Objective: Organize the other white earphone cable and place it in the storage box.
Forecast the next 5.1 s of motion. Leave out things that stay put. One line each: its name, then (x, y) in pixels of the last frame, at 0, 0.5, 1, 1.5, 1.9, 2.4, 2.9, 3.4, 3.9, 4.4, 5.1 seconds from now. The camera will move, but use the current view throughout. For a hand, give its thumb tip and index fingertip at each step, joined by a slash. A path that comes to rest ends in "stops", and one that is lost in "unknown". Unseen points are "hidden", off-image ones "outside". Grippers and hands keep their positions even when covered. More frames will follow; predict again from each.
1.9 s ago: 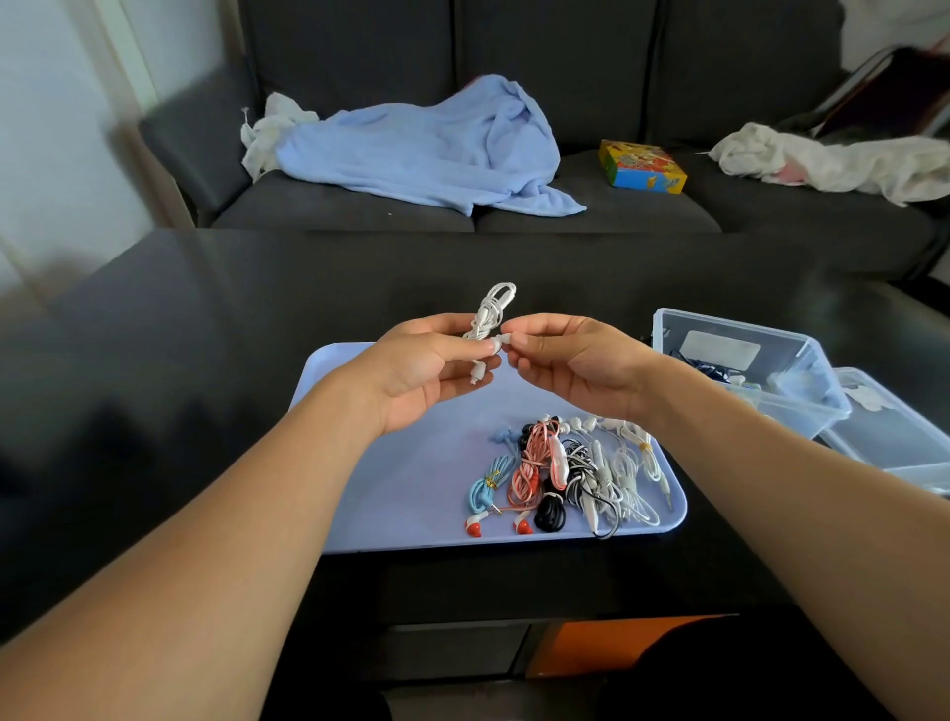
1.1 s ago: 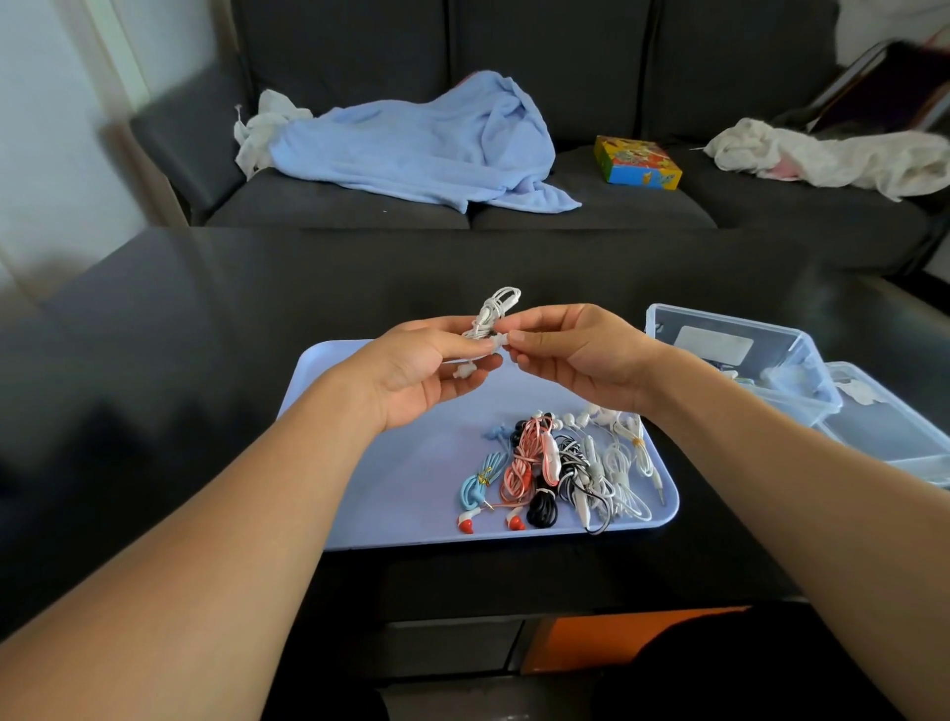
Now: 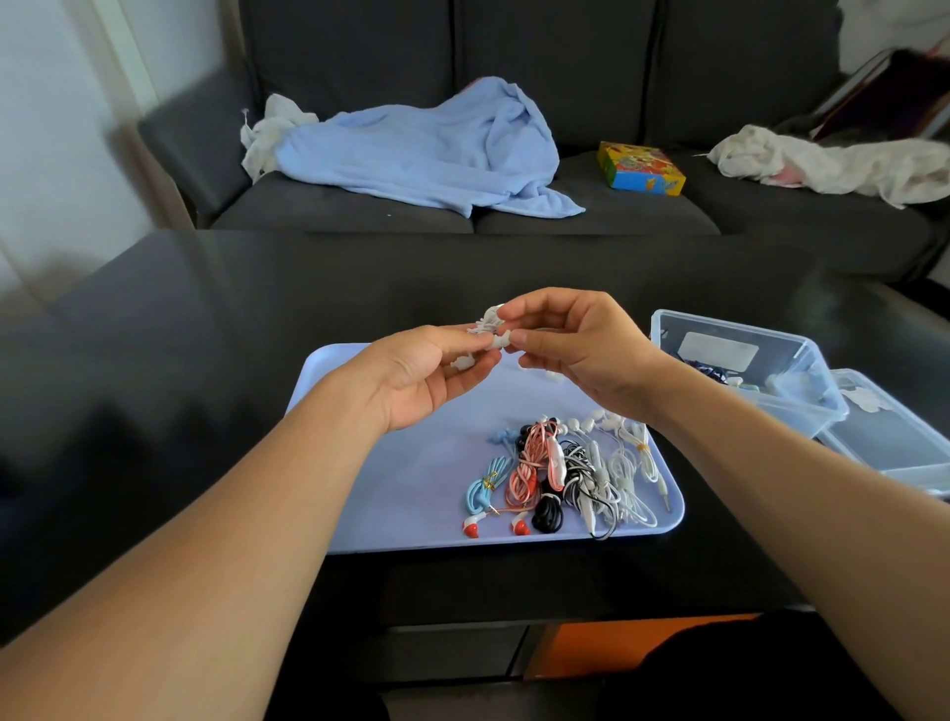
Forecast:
white earphone bundle: (487, 324) (486, 329) (493, 321) (496, 329) (502, 337) (503, 368) (501, 375) (509, 383) (505, 388) (515, 413) (497, 417)
left hand: (498, 341)/(507, 333) (498, 349)/(507, 338) (502, 339)/(510, 329) (503, 339)/(511, 332) (500, 337)/(510, 331) (496, 336)/(506, 343) (494, 335)/(509, 339) (494, 331)/(507, 342) (496, 343)/(507, 343) (501, 371)/(515, 368) (497, 377)/(502, 370)
right hand: (515, 339)/(502, 319) (517, 341)/(502, 323) (522, 334)/(508, 319) (525, 337)/(513, 322) (514, 340)/(513, 322) (506, 335)/(504, 324) (507, 357)/(493, 327) (498, 347)/(481, 341) (496, 353)/(486, 346) (488, 393)/(475, 367) (483, 399)/(475, 373)

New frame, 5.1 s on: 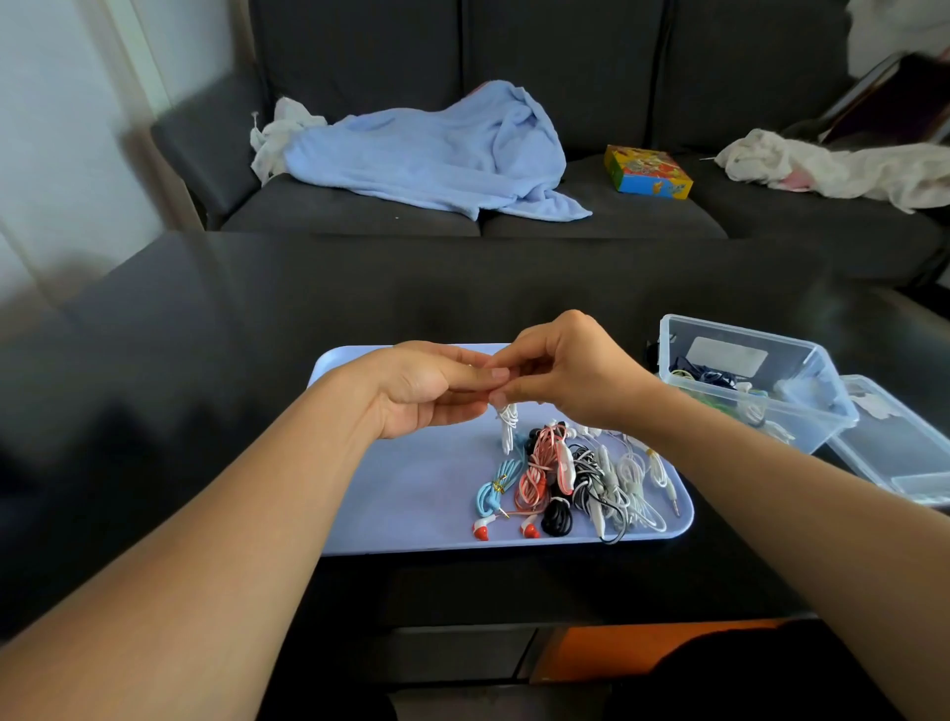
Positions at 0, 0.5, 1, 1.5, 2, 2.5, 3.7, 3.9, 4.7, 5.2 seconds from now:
white earphone bundle: (508, 421) (493, 386) (492, 384) (490, 378) (484, 392) (494, 381) (490, 358) (477, 368) (493, 360) (513, 356)
left hand: (508, 381)/(513, 374) (509, 324)/(510, 351) (509, 327)/(520, 348) (502, 322)/(513, 340) (539, 337)/(540, 360) (532, 315)/(536, 347) (496, 330)/(509, 324) (486, 338)/(495, 327) (519, 335)/(523, 327) (543, 326)/(546, 312)
right hand: (494, 402)/(485, 377) (508, 360)/(491, 351) (515, 347)/(509, 334) (516, 334)/(510, 335) (531, 352)/(515, 341) (533, 334)/(522, 322) (584, 365)/(580, 355) (543, 364)/(542, 350) (518, 336)/(517, 326) (562, 327)/(554, 322)

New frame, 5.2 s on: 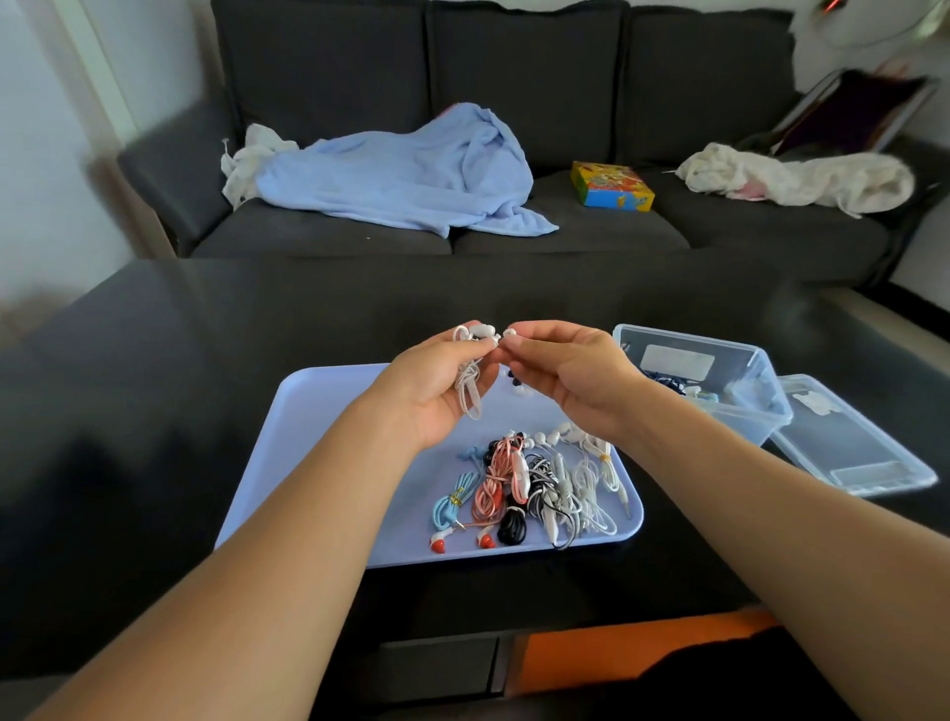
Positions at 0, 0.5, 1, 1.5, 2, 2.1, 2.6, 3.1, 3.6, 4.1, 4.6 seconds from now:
white earphone bundle: (468, 372) (479, 374) (472, 353) (465, 326) (467, 327) (468, 327) (465, 320) (443, 354) (443, 351) (451, 357) (456, 375)
left hand: (494, 341)/(498, 327) (513, 344)/(513, 325) (506, 350)/(507, 332) (489, 328)/(485, 314) (488, 330)/(483, 314) (490, 331)/(487, 314) (489, 323)/(489, 307) (475, 348)/(477, 336) (482, 346)/(483, 324) (491, 352)/(488, 333) (487, 343)/(490, 347)
right hand: (512, 342)/(505, 337) (525, 344)/(516, 341) (515, 347)/(510, 341) (501, 329)/(500, 329) (500, 336)/(497, 332) (500, 335)/(496, 333) (501, 331)/(494, 318) (486, 348)/(484, 343) (494, 349)/(484, 340) (501, 349)/(482, 348) (486, 360)/(483, 350)

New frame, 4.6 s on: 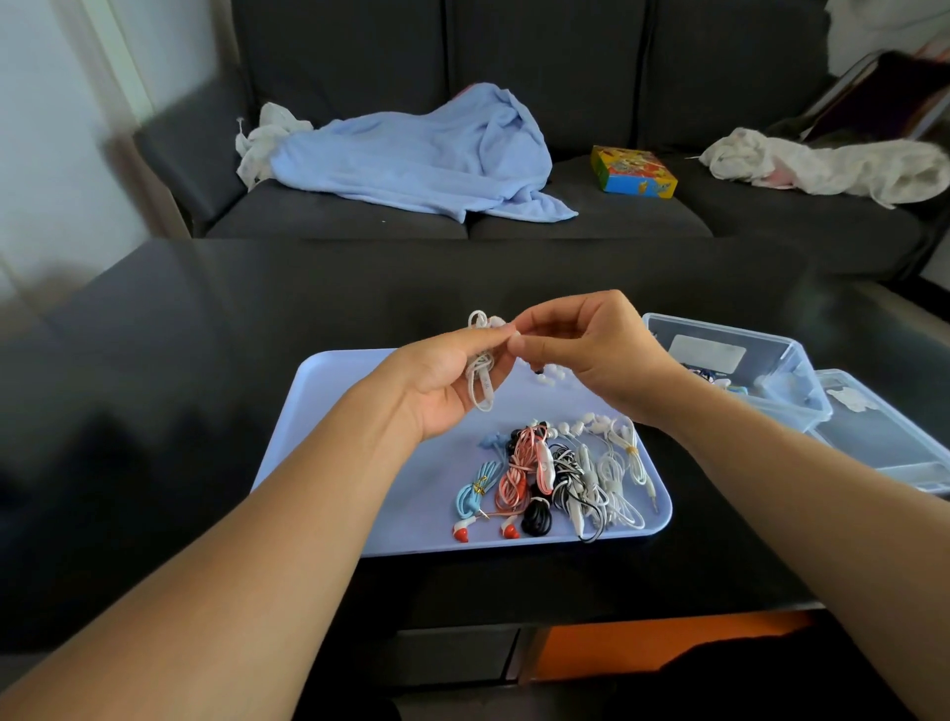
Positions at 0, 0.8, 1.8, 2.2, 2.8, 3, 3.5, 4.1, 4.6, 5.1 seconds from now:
white earphone bundle: (481, 361) (486, 389) (480, 381) (481, 374) (476, 374) (479, 368) (482, 365) (485, 378) (490, 364) (568, 351)
left hand: (514, 329)/(516, 333) (525, 365)/(522, 353) (523, 362)/(512, 343) (519, 343)/(521, 335) (515, 336)/(525, 335) (513, 329)/(514, 317) (516, 330)/(518, 325) (528, 346)/(530, 337) (506, 321)/(532, 333) (521, 292)/(561, 317)
right hand: (513, 346)/(510, 336) (503, 370)/(503, 362) (509, 357)/(507, 362) (502, 362)/(495, 332) (510, 345)/(497, 320) (517, 340)/(520, 321) (523, 350)/(525, 332) (524, 353)/(513, 334) (563, 305)/(535, 324) (538, 364)/(541, 352)

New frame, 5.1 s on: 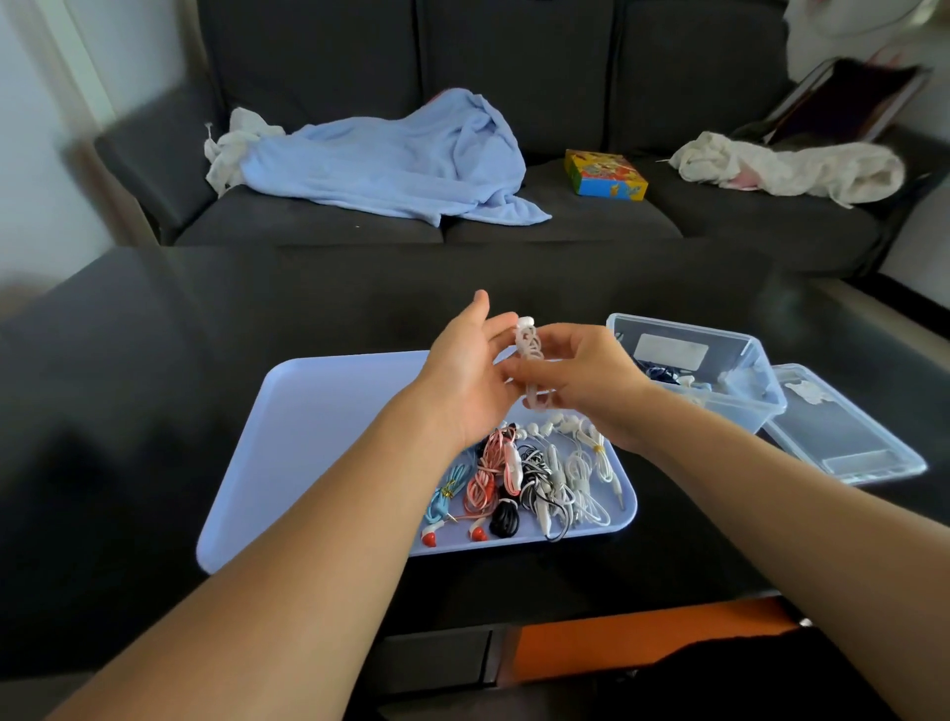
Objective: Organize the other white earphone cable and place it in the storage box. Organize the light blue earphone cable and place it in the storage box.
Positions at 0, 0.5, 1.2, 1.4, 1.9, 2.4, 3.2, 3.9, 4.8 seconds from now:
white earphone bundle: (530, 352) (716, 327) hidden hidden hidden (662, 391) stops
light blue earphone bundle: (451, 485) (451, 485) (451, 485) (451, 485) (451, 485) (390, 509) (365, 392) (380, 405) (411, 397)
left hand: (483, 296)/(525, 319) (538, 323)/(557, 341) (545, 344)/(551, 367) (520, 380)/(508, 394) (442, 406)/(457, 398) (434, 507)/(422, 480) (406, 356)/(420, 366) (420, 359)/(439, 371) (459, 344)/(475, 367)
right hand: (502, 366)/(506, 355) (701, 335)/(700, 329) (609, 394)/(616, 395) (606, 410)/(618, 420) (503, 378)/(531, 383) (439, 437)/(459, 430) (510, 366)/(503, 362) (500, 330)/(496, 335) (492, 347)/(481, 344)

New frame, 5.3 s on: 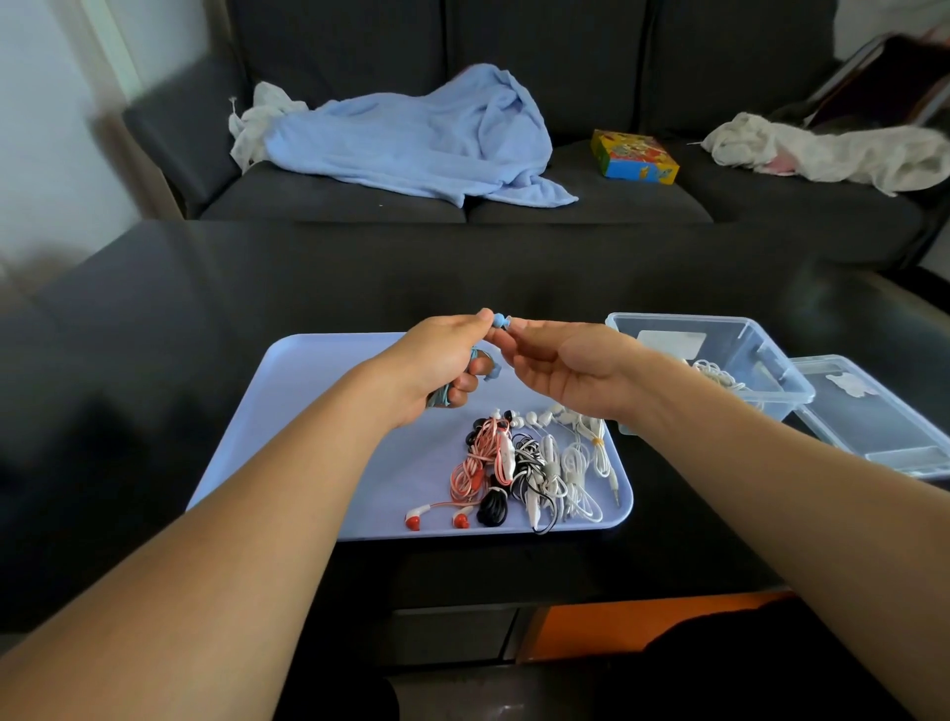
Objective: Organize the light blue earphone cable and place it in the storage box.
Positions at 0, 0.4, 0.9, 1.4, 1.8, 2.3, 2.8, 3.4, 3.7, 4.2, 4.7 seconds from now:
light blue earphone bundle: (450, 379) (452, 380) (504, 324) (497, 357) (494, 366) (491, 379) (469, 352) (455, 355) (452, 359) (458, 356) (468, 352)
left hand: (490, 311)/(508, 332) (486, 303)/(504, 321) (488, 288)/(489, 329) (499, 288)/(482, 333) (493, 299)/(475, 339) (504, 307)/(476, 336) (483, 297)/(488, 325) (497, 282)/(486, 320) (492, 287)/(481, 325) (491, 294)/(485, 325) (502, 283)/(496, 316)
right hand: (511, 328)/(494, 327) (509, 320)/(494, 322) (507, 303)/(499, 302) (516, 301)/(505, 301) (512, 313)/(504, 309) (515, 323)/(509, 322) (502, 305)/(494, 297) (514, 301)/(490, 293) (508, 306)/(486, 298) (504, 306)/(484, 300) (519, 297)/(494, 292)

